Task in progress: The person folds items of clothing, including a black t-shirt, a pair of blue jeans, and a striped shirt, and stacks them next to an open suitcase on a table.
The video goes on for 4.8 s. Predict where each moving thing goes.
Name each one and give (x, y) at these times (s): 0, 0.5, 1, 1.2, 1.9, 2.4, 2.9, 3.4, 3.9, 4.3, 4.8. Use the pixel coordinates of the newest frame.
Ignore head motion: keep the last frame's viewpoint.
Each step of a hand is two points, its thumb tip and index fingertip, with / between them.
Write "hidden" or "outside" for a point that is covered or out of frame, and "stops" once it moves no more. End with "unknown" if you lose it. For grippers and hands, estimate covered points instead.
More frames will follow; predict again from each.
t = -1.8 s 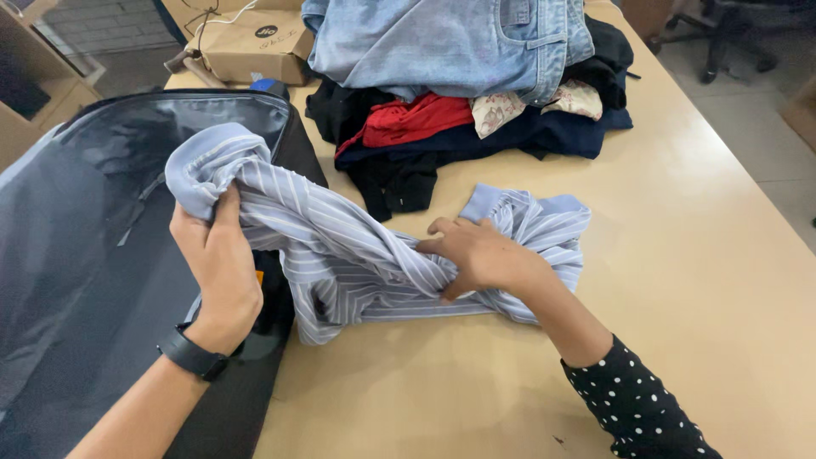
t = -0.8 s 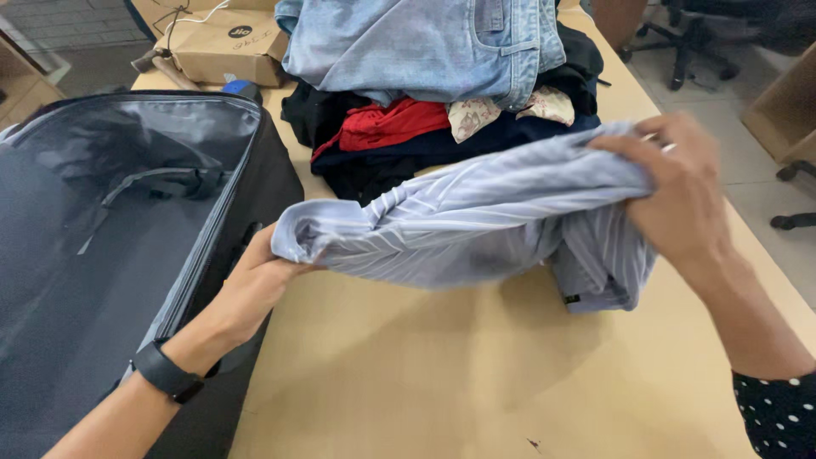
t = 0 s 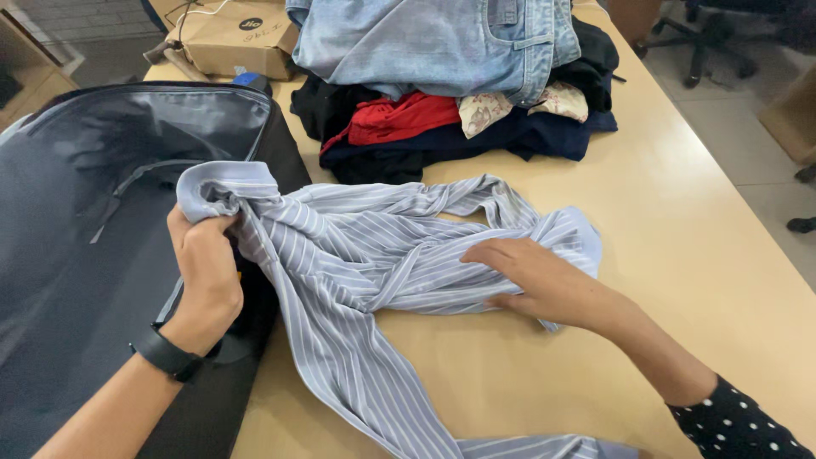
light blue striped shirt: (383, 268) (387, 304) (423, 271) (491, 214) (409, 272) (397, 233) (385, 247) (414, 263) (557, 200) (577, 169) (437, 230)
left hand: (229, 210)/(228, 198) (243, 235)/(252, 228) (267, 227)/(274, 217) (289, 228)/(297, 204) (235, 186)/(225, 168) (232, 192)/(223, 168) (234, 209)/(237, 186) (265, 203)/(259, 187) (310, 216)/(288, 192) (311, 217)/(286, 191) (381, 303)/(359, 197)
right hand: (486, 304)/(466, 260) (446, 360)/(428, 322) (592, 234)/(574, 206) (767, 100)/(774, 96) (479, 437)/(453, 423) (590, 218)/(595, 193) (429, 276)/(409, 208) (472, 269)/(462, 211) (592, 136)/(614, 47) (581, 133)/(648, 35) (428, 240)/(435, 125)

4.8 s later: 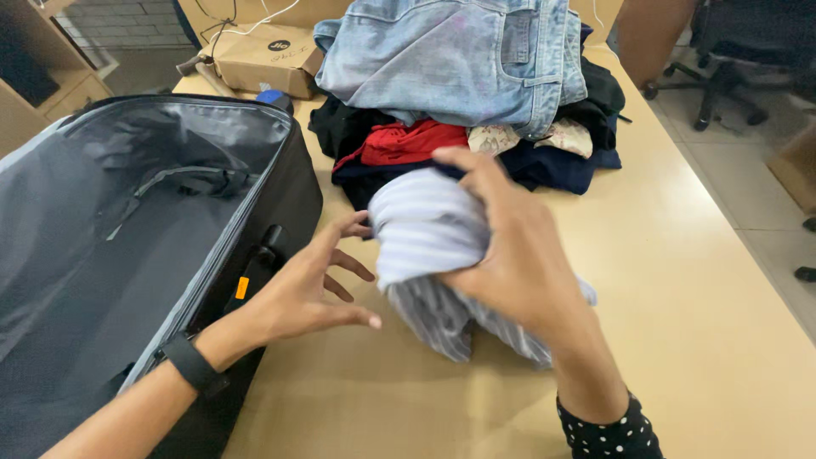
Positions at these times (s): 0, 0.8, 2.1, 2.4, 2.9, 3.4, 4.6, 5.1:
light blue striped shirt: (440, 255) (313, 235) (608, 139) (647, 142) (687, 90) outside (476, 32) (476, 32)
left hand: (381, 321)/(369, 218) (257, 206)/(279, 196) (282, 258)/(247, 180) (281, 259)/(248, 181) (281, 261)/(252, 176) (297, 208)/(285, 138) (301, 195)/(285, 128) (278, 180)/(256, 143)
right hand: (431, 264)/(446, 158) (342, 341)/(389, 191) (670, 109)/(625, 84) (738, 116)/(697, 79) (693, 76)/(697, 56) (422, 28)/outside (451, 140)/(461, 99) (265, 240)/(271, 184)

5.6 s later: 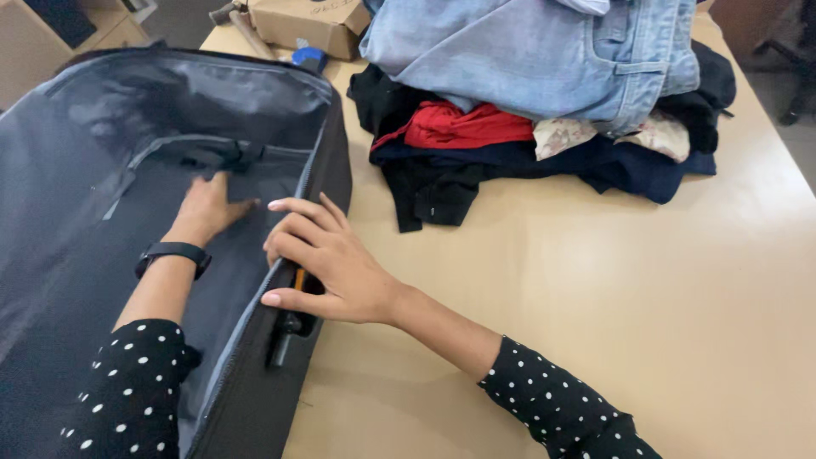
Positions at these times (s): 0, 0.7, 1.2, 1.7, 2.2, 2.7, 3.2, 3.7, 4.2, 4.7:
black suitcase with gray lining: (147, 249) (190, 285) (180, 310) (216, 300) (218, 300) (216, 296) (221, 291) (214, 287) (192, 289) (174, 283)
left hand: (253, 207)/(226, 183) (226, 212)/(220, 186) (12, 149)/(2, 133) outside outside outside outside outside outside (18, 191)/outside
right hand: (266, 304)/(280, 267) (285, 347)/(291, 284) (291, 318)/(305, 289) (273, 295)/(296, 276) (273, 294)/(295, 275) (273, 295)/(294, 276) (278, 291)/(296, 273) (253, 420)/(242, 322) (263, 436)/(231, 327) (224, 429)/(207, 325)

